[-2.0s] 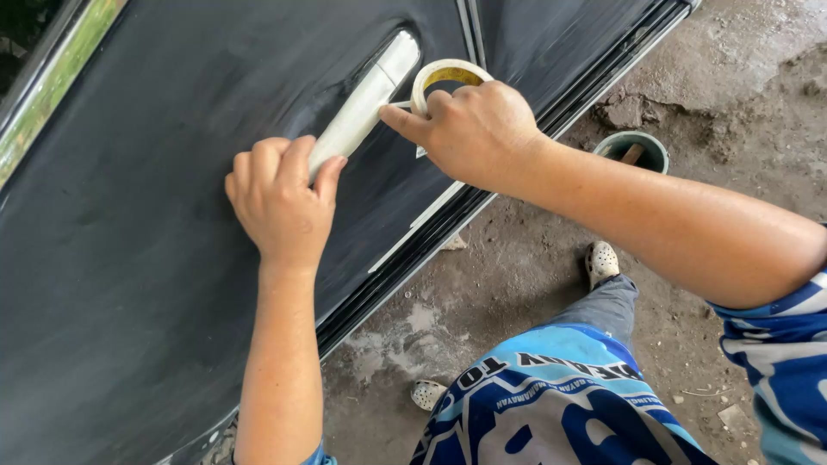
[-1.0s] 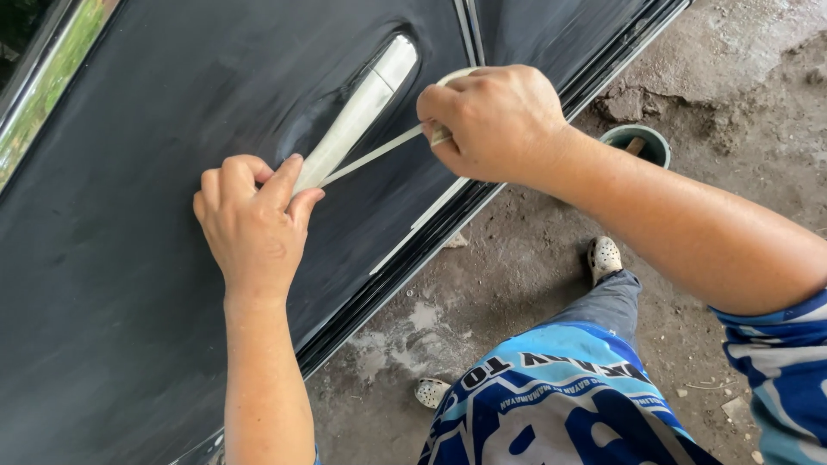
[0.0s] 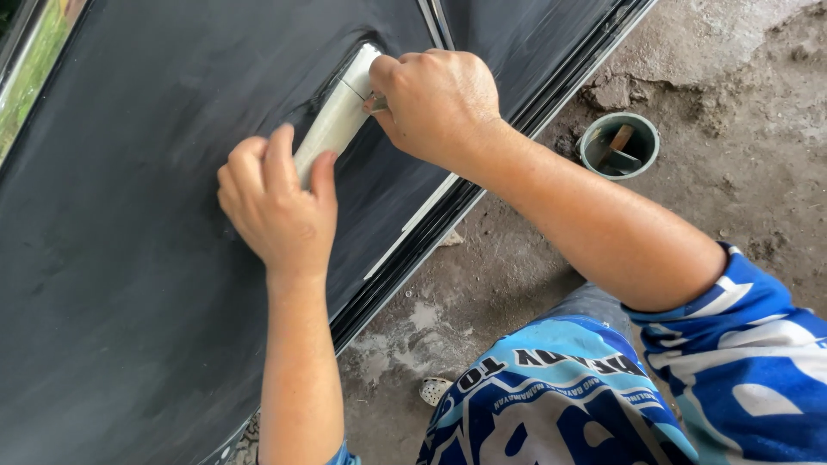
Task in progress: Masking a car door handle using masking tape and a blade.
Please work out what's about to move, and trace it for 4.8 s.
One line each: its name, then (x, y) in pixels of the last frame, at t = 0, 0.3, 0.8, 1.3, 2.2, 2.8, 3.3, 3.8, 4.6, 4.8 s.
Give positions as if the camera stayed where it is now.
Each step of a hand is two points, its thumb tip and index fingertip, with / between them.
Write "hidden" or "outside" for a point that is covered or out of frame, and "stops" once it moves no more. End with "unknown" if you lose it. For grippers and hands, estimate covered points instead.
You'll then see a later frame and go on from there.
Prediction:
roll of masking tape: (413, 92) (408, 92) hidden hidden (504, 226) (431, 238) (437, 255) (439, 266) (447, 286) (448, 292)
small blade with tape-wrapped grip: (375, 103) (381, 114) (403, 80) (410, 69) (433, 91) (450, 106) (439, 98) (442, 98) (430, 109) (445, 103)
left hand: (328, 150)/(289, 131) (369, 105)/(329, 106) (368, 103)/(331, 104) (393, 70)/(352, 49) (401, 91)/(377, 62) (419, 236)/(419, 217) (426, 254)/(426, 231) (428, 266)/(428, 243) (434, 285)/(434, 263) (436, 288)/(435, 270)
right hand: (375, 108)/(396, 91) (395, 124)/(399, 106) (402, 84)/(415, 68) (412, 73)/(417, 67) (499, 191)/(489, 172) (426, 92)/(427, 62) (417, 83)/(424, 69) (423, 87)/(431, 68) (425, 95)/(433, 89) (439, 87)/(442, 81)

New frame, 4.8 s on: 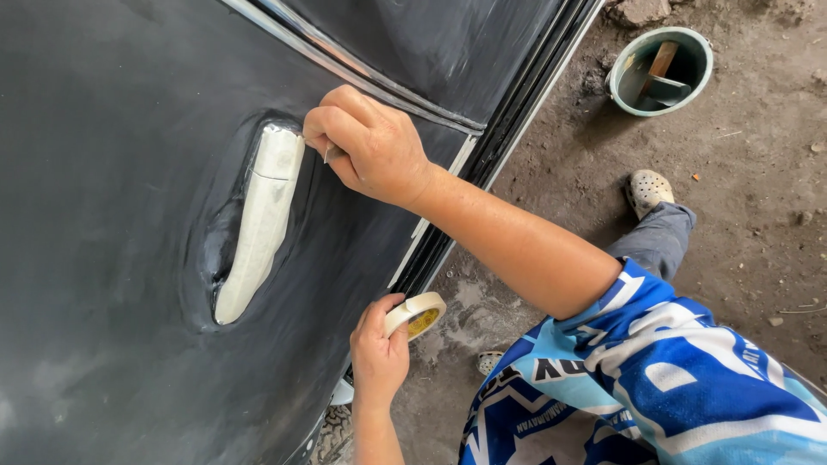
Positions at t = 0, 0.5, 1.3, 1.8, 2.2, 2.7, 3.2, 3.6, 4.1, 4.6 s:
roll of masking tape: (416, 316) (424, 316) (415, 341) (430, 346) (431, 346) (430, 347) (430, 356) (430, 363) (433, 353) (436, 355)
small blade with tape-wrapped grip: (332, 152) (346, 154) (344, 256) (334, 238) (307, 244) (302, 260) (293, 281) (282, 286) (296, 319) (277, 290)
left hand: (404, 315)/(399, 297) (413, 315)/(409, 299) (413, 330)/(405, 313) (420, 342)/(414, 328) (420, 342)/(414, 330) (420, 343)/(416, 331) (423, 344)/(417, 332) (424, 347)/(416, 334) (426, 346)/(421, 333) (428, 349)/(424, 336)
right hand: (325, 136)/(317, 135) (312, 146)/(300, 129) (319, 227)/(305, 189) (307, 206)/(301, 176) (281, 208)/(270, 182) (273, 241)/(260, 205) (269, 256)/(255, 228) (259, 256)/(239, 234) (245, 266)/(242, 274) (263, 279)/(252, 271)

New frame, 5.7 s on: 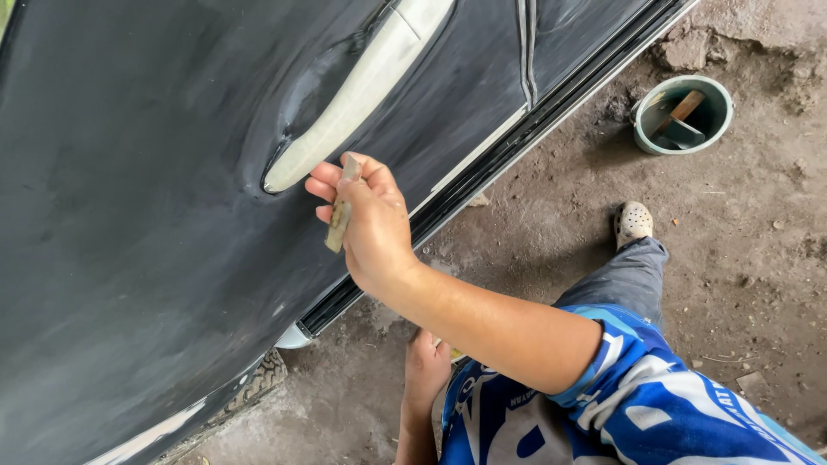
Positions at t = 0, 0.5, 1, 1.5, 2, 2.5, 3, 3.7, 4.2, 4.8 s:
roll of masking tape: (451, 350) (459, 338) (457, 341) (460, 345) (462, 337) (463, 333) (451, 312) (385, 290) (420, 253) (466, 226)
small blade with tape-wrapped grip: (344, 204) (395, 148) (414, 91) (421, 91) (403, 102) (444, 140) (431, 210) hidden hidden hidden
short strip of masking tape: hidden hidden hidden hidden hidden hidden hidden hidden (365, 287) (320, 382)
left hand: (447, 333)/(444, 321) (451, 333)/(448, 318) (450, 335)/(449, 324) (452, 339)/(451, 326) (455, 331)/(453, 318) (455, 326)/(453, 315) (443, 308)/(439, 293) (370, 305)/(367, 297) (318, 307)/(316, 307) (274, 334)/(262, 336)
right hand: (343, 179)/(340, 165) (393, 130)/(381, 104) (402, 80)/(405, 68) (411, 73)/(415, 70) (391, 87)/(393, 87) (420, 90)/(411, 73) (401, 160)/(380, 148) (404, 320)/(392, 292) (417, 264)/(412, 249) (481, 164)/(447, 152)

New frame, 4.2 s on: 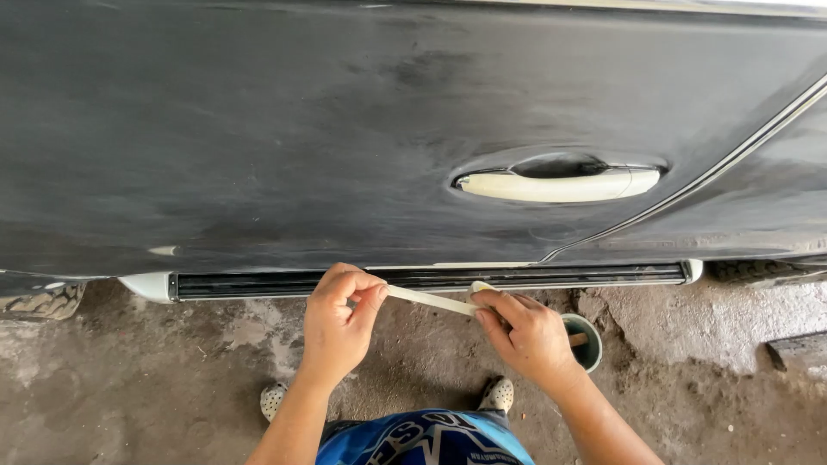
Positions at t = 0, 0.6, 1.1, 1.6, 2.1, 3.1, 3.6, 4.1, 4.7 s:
roll of masking tape: (486, 305) (514, 309) (511, 275) (507, 259) (524, 272) (533, 258) (528, 248) (475, 255) (474, 250)
short strip of masking tape: (430, 300) (417, 352) (452, 264) (443, 238) (434, 259) (434, 223) (440, 204) (443, 199) (443, 193)
left hand: (385, 288)/(381, 287) (394, 288)/(388, 283) (439, 251)/(438, 248) (427, 232)/(426, 222) (405, 286)/(396, 284) (429, 225)/(430, 228) (434, 206)/(434, 208) (432, 201)/(433, 204) (434, 192)/(433, 201)
right hand: (478, 311)/(479, 298) (563, 282)/(537, 257) (451, 282)/(469, 269) (456, 253)/(463, 257) (451, 265)/(460, 263) (459, 244)/(477, 234) (501, 229)/(495, 227) (494, 202)/(488, 207) (493, 199)/(493, 203)

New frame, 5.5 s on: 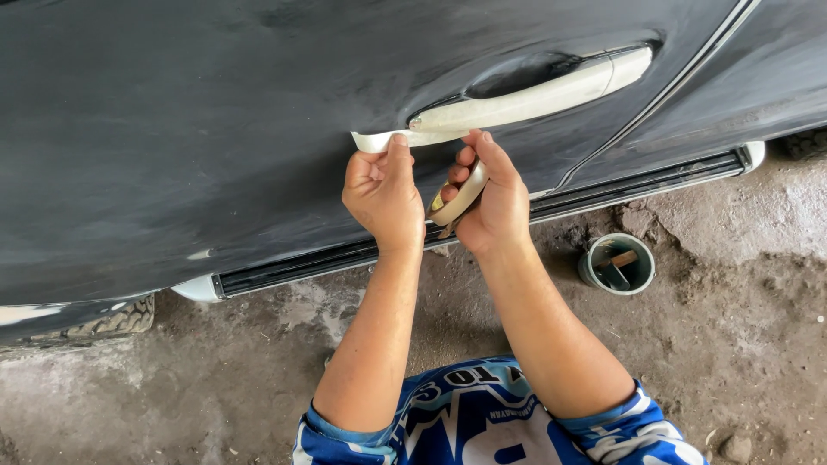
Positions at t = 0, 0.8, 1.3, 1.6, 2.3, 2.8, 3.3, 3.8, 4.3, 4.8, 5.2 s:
roll of masking tape: (459, 194) (457, 207) (525, 91) (437, 46) (392, 29) (364, 30) (469, 6) (533, 1) (509, 14) (514, 13) (536, 18)
small blade with tape-wrapped grip: (452, 226) (462, 242) hidden hidden hidden hidden hidden hidden hidden hidden hidden
short strip of masking tape: (407, 138) (413, 137) (401, 136) (355, 113) (331, 122) (304, 118) (379, 104) (396, 105) (402, 111) (406, 108) (422, 106)
left hand: (396, 136)/(399, 146) (401, 132)/(400, 139) (401, 146)/(392, 143) (399, 150)/(371, 125) (405, 158)/(374, 121) (418, 163)/(400, 123) (411, 162)/(382, 119) (408, 157)/(386, 119) (413, 153)/(386, 115) (406, 146)/(384, 100) (424, 146)/(412, 95)
right hand: (486, 137)/(473, 139) (482, 146)/(469, 142) (463, 117)/(452, 107) (342, 135)/(367, 95) (338, 98)/(348, 90) (318, 105)/(319, 96) (407, 74)/(411, 81) (451, 79)/(447, 65) (448, 85)/(424, 81) (443, 98)/(442, 85) (454, 110)/(453, 81)

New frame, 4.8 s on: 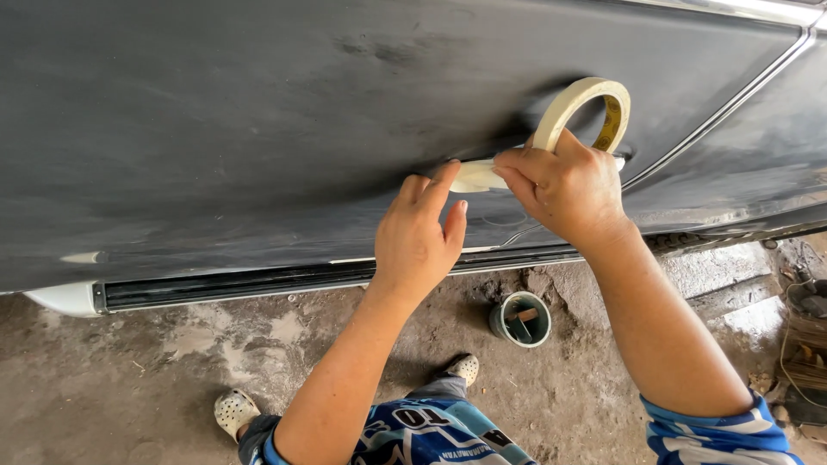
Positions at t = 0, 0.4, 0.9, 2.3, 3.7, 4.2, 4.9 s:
roll of masking tape: (581, 125) (595, 134) (597, 162) (603, 179) (601, 184) (597, 184) (594, 182)
left hand: (461, 204)/(454, 161) (477, 207)/(476, 161) (487, 227)/(496, 160) (475, 244)/(475, 205) (468, 236)/(457, 188) (444, 204)/(458, 181) (446, 201)/(457, 190)
right hand: (500, 170)/(504, 161) (507, 183)/(512, 159) (516, 193)/(521, 166) (492, 181)/(535, 184) (487, 192)/(533, 189) (487, 195)/(529, 186) (487, 192)/(526, 182)

